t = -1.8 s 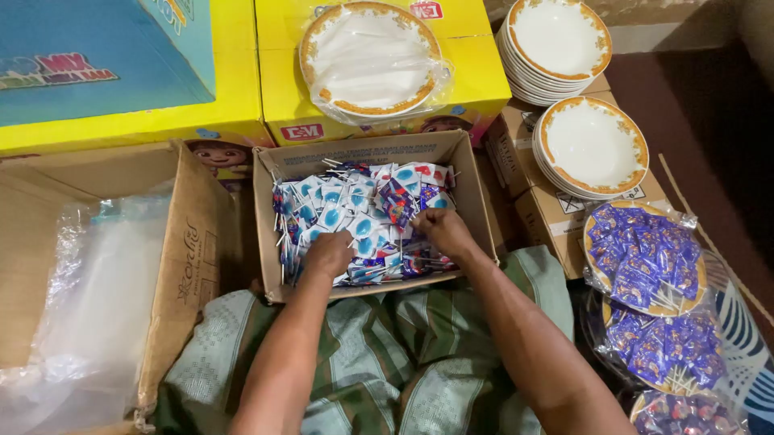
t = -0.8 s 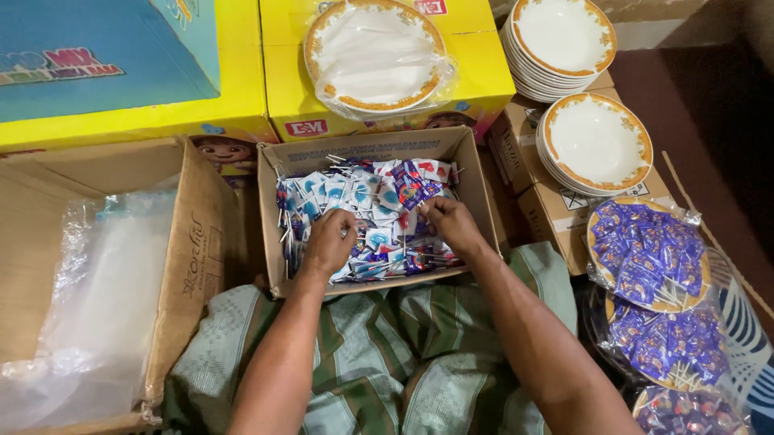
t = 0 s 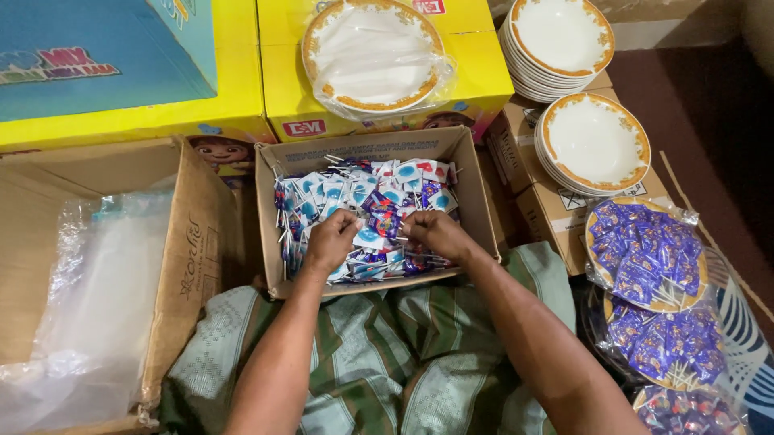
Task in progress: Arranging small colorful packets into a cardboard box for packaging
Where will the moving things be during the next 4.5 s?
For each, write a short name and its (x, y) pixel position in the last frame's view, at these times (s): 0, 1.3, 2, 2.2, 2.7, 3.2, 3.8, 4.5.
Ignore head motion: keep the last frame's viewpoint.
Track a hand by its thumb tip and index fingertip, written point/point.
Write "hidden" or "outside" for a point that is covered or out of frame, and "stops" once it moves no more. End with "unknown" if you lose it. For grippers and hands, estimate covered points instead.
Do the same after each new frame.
bunch of purple lollipop packets: (382, 214) (382, 220) (405, 186) (374, 194) (369, 206) (367, 208) (364, 202) (358, 199)
left hand: (358, 225)/(357, 224) (354, 220)/(357, 218) (364, 240)/(356, 241) (377, 228)/(363, 217) (376, 229)/(377, 227) (362, 218)/(366, 231) (362, 215)/(364, 214) (353, 211)/(354, 208)
right hand: (402, 229)/(401, 233) (406, 222)/(405, 228) (422, 203)/(420, 206) (396, 209)/(395, 211) (386, 222)/(384, 223) (384, 228)/(382, 231) (385, 224)/(379, 232) (375, 228)/(370, 231)

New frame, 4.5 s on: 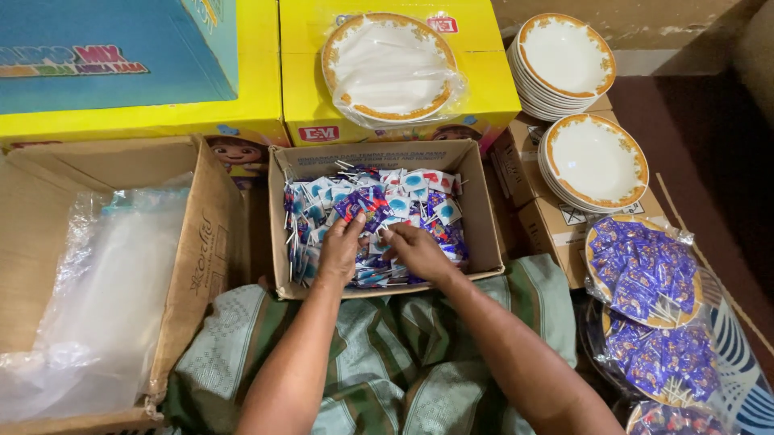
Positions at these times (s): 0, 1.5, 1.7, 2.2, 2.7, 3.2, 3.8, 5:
bunch of purple lollipop packets: (365, 205) (398, 89) (386, 83) stops
bunch of purple lollipop packets: hidden hidden hidden hidden hidden (384, 224) (379, 225) (386, 243)
left hand: (362, 215)/(362, 213) (360, 219)/(362, 220) (355, 219)/(359, 220) (357, 229)/(355, 223) (342, 221)/(342, 224) (379, 236)/(376, 229) (371, 233)/(370, 218) (378, 237)/(382, 225)
right hand: (385, 232)/(379, 236) (414, 88)/(408, 111) (406, 98)/(406, 102) (387, 225)/(384, 201) (386, 235)/(388, 232) (395, 215)/(391, 213) (404, 210)/(406, 187) (401, 250)/(406, 254)

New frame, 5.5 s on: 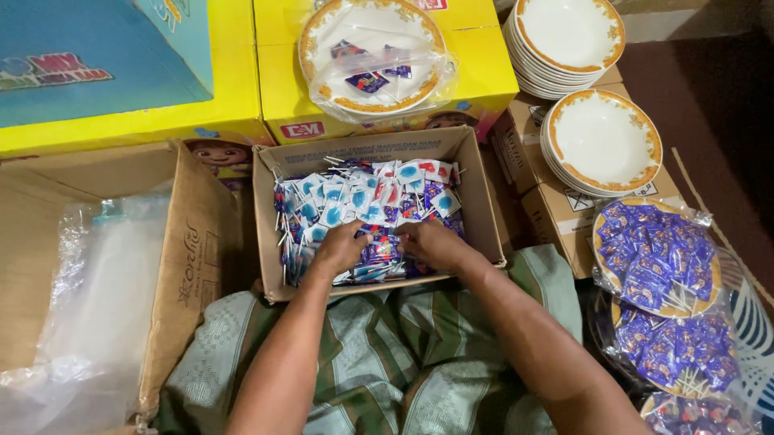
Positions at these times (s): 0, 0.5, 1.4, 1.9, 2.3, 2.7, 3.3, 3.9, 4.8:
bunch of purple lollipop packets: (381, 244) (385, 214) (406, 191) (408, 189) (410, 187) (405, 188) (380, 198) (378, 201) (391, 74)
left hand: (365, 236)/(365, 231) (351, 211)/(358, 214) (352, 232)/(349, 231) (349, 221)/(340, 219) (351, 219)/(341, 211) (363, 225)/(350, 212) (383, 223)/(370, 216) (381, 220)/(374, 218) (363, 245)/(348, 234)
right hand: (403, 244)/(396, 235) (404, 227)/(406, 240) (419, 207)/(417, 219) (419, 206)/(417, 218) (420, 204)/(418, 215) (413, 205)/(413, 216) (394, 216)/(395, 230) (386, 225)/(389, 234) (400, 91)/(400, 95)

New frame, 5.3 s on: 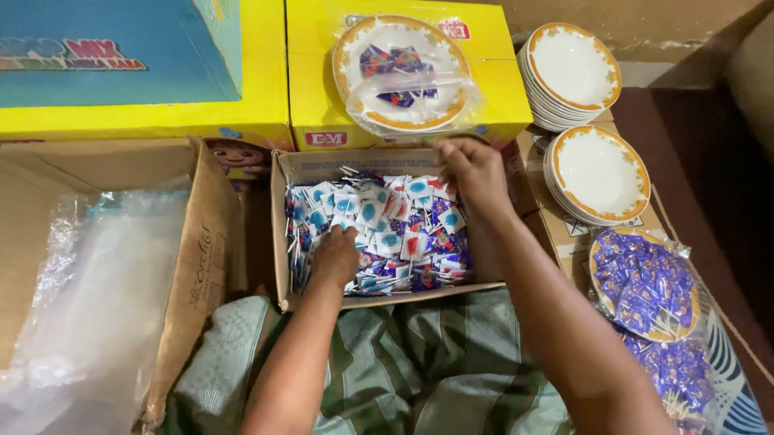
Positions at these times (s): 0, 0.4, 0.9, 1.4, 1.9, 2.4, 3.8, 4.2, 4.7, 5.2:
bunch of purple lollipop packets: hidden hidden hidden (385, 224) (375, 241) (397, 210) (377, 236) (373, 242) (383, 222) (376, 245)
left hand: (358, 253)/(351, 237) (355, 253)/(349, 234) (357, 247)/(359, 237) (348, 234)/(342, 226) (371, 249)/(349, 229) (360, 242)/(343, 225) (347, 233)/(349, 226) (359, 234)/(354, 231) (345, 227)/(341, 226) (360, 234)/(353, 226)
right hand: (446, 148)/(439, 148) (391, 263)/(380, 233) (393, 236)/(397, 228) (420, 224)/(395, 216) (394, 247)/(385, 238) (415, 221)/(415, 219) (397, 246)/(394, 242) (392, 250)/(390, 248) (408, 222)/(403, 231) (395, 244)/(392, 246)

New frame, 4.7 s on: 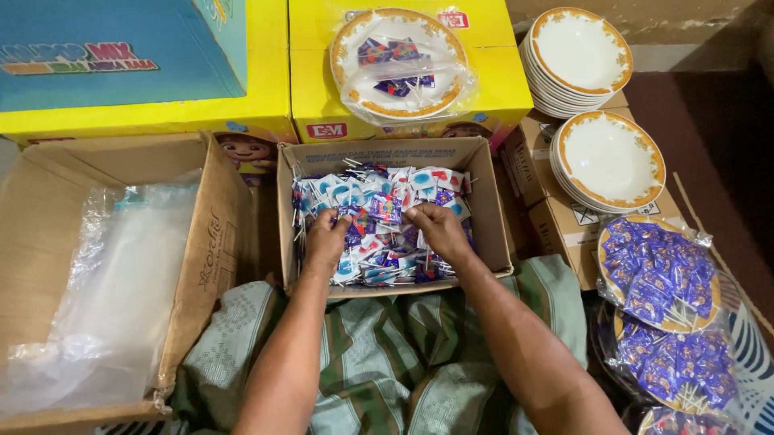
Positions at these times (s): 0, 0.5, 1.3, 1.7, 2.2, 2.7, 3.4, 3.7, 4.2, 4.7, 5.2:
bunch of purple lollipop packets: (382, 211) (376, 233) (379, 238) (371, 223) (369, 223) (371, 225) (399, 196) (398, 197) (379, 226) (374, 228) (427, 138)
left hand: (347, 217)/(344, 216) (361, 223)/(355, 216) (361, 225)/(369, 223) (364, 228)/(353, 212) (358, 227)/(346, 211) (361, 226)/(359, 217) (354, 241)/(354, 238) (368, 242)/(371, 228) (361, 233)/(362, 220) (364, 226)/(365, 214) (371, 225)/(368, 221)
right hand: (405, 210)/(401, 219) (393, 232)/(392, 235) (395, 234)/(400, 241) (391, 230)/(392, 244) (389, 242)/(388, 251) (391, 244)/(385, 249) (409, 216)/(407, 229) (410, 216)/(409, 224) (393, 235)/(392, 245) (391, 240)/(393, 253) (442, 170)/(439, 185)

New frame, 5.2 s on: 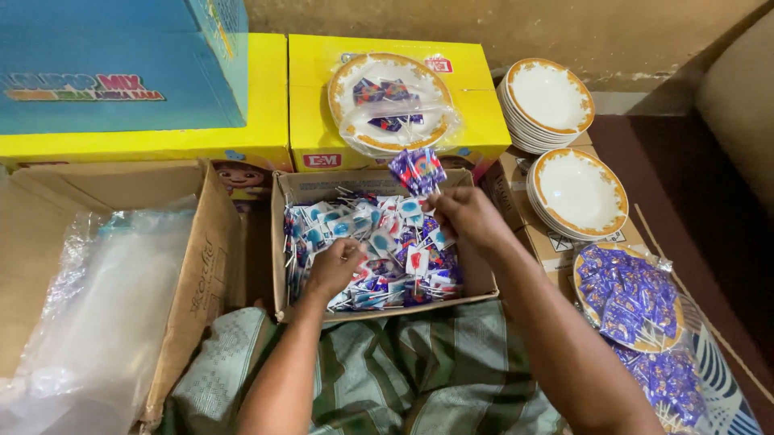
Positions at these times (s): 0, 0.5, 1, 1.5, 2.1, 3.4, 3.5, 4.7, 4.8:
bunch of purple lollipop packets: (417, 170) (382, 111) (379, 95) stops
left hand: (364, 251)/(361, 247) (373, 263)/(364, 261) (342, 246)/(337, 253) (344, 262)/(333, 250) (330, 264)/(336, 262) (349, 243)/(348, 242) (344, 240)/(347, 240) (349, 253)/(343, 241) (346, 253)/(343, 240)
right hand: (434, 200)/(431, 214) (394, 116)/(386, 124) (398, 178)/(386, 178) (394, 267)/(396, 261) (394, 258)/(389, 258) (383, 260)/(379, 261) (384, 258)/(380, 261) (396, 253)/(391, 254) (396, 247)/(394, 248)

